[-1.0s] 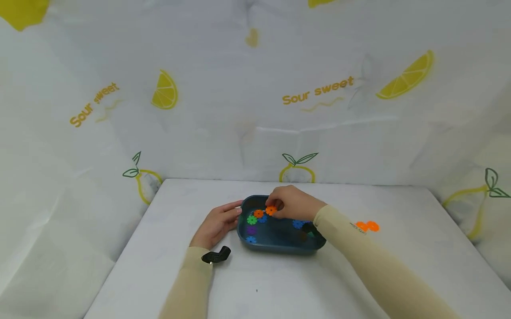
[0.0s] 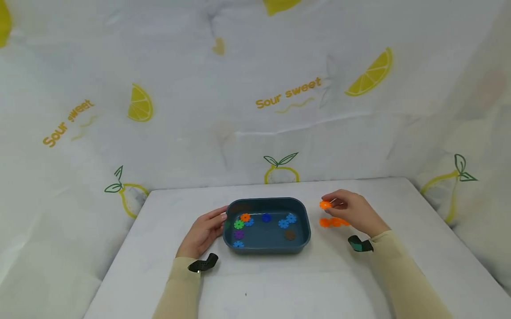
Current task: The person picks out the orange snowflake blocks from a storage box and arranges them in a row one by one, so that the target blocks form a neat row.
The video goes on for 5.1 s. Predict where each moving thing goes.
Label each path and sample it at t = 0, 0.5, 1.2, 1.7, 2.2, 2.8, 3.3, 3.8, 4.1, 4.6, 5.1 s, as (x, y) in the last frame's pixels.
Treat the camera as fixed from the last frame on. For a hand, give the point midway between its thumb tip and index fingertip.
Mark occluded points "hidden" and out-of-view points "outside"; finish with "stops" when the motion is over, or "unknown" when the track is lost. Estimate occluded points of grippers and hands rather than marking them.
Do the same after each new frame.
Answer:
orange snowflake block: (325, 205) (357, 207) (367, 214) stops
right hand: (331, 206) (363, 210) (373, 215) (372, 217) (372, 218) (374, 218) (345, 201) (271, 200) (254, 212) (247, 219) (244, 222)

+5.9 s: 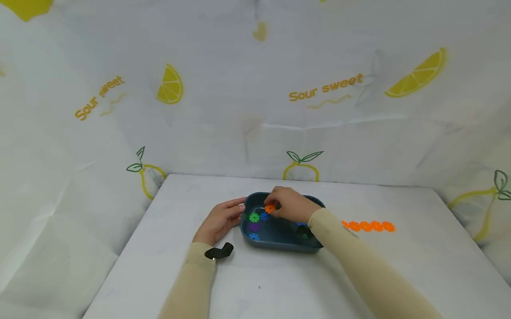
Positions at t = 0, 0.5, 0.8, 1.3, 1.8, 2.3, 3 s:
orange snowflake block: (270, 209) (301, 203) (324, 203) (370, 210) (392, 218) (401, 223) (401, 223)
right hand: (273, 211) (308, 204) (330, 204) (377, 213) (399, 221) (407, 225) (409, 226)

